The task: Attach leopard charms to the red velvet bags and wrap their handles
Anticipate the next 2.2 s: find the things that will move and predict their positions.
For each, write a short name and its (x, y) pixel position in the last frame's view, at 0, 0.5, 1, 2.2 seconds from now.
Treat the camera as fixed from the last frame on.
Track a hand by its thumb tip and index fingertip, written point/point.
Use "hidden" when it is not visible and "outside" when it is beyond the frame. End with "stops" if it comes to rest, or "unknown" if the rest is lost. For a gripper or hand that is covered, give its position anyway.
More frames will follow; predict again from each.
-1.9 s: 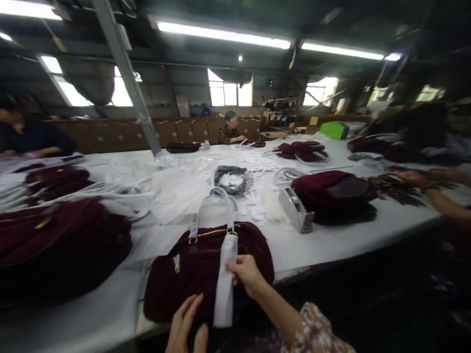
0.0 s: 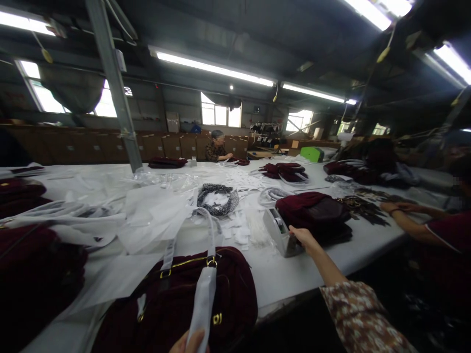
right hand: (288, 226)/(289, 235) (295, 237)/(296, 240) (290, 257)/(291, 264) (201, 299)/(206, 318)

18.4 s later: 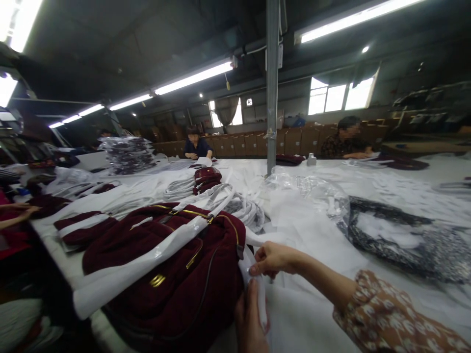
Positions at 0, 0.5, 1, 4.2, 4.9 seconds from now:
white foam charm wrap: (252, 279) (251, 279) (245, 281) (264, 292) (266, 301)
right hand: (250, 274)/(263, 271) (255, 268)/(261, 269) (253, 264)/(252, 268) unknown

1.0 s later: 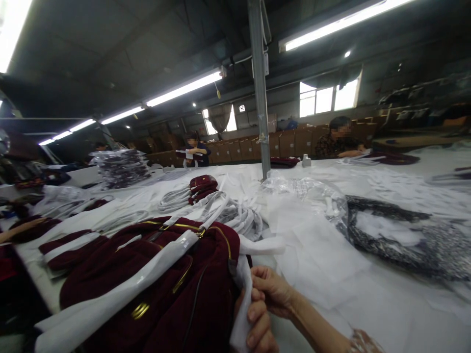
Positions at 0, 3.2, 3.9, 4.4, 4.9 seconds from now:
white foam charm wrap: (242, 299) (263, 311) (266, 322) stops
left hand: (262, 288)/(261, 308) (267, 323)/(282, 326) unknown

